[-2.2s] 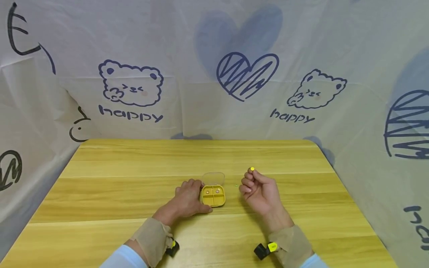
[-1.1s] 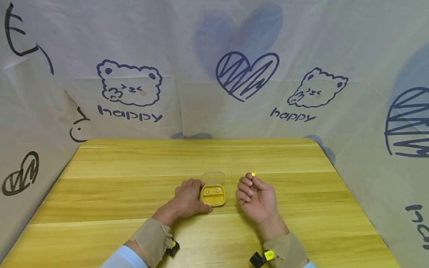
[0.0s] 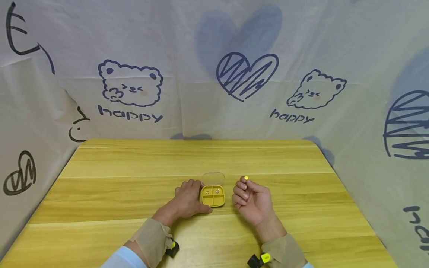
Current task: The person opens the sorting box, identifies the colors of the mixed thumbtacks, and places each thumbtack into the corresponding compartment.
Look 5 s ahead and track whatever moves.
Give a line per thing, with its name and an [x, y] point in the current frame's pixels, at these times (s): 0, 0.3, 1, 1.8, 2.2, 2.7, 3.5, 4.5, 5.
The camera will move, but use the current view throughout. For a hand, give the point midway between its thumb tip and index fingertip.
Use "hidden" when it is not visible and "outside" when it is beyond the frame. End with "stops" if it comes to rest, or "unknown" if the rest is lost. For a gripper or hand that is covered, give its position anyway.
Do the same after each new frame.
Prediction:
yellow thumbtack: [246, 178] [237, 179] [220, 188] hidden hidden hidden [207, 201] stops
right hand: [243, 178] [237, 179] [218, 187] [211, 196] [209, 197] [209, 197] [221, 183] [234, 181] [234, 181]

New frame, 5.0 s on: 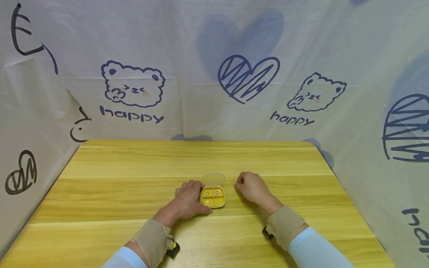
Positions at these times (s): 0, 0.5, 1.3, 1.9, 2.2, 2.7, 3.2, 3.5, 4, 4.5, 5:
green thumbtack: hidden hidden hidden [242, 178] [244, 172] [244, 172] [249, 170] [250, 172] [248, 174] [238, 177] [228, 183]
right hand: [235, 183] [236, 183] [239, 183] [240, 175] [241, 171] [243, 171] [245, 170] [246, 171] [244, 173] [237, 176] [227, 181]

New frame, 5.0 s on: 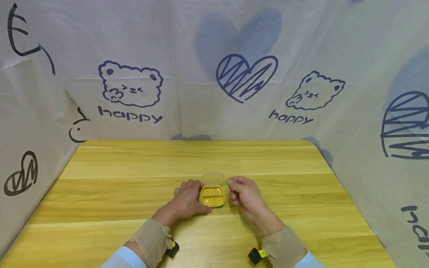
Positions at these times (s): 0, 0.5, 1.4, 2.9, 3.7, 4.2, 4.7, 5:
green thumbtack: [227, 182] [223, 188] hidden [219, 202] [219, 202] [219, 202] [219, 202] hidden
right hand: [226, 180] [222, 186] [218, 195] [225, 175] [217, 171] [217, 175] [215, 186] [214, 189]

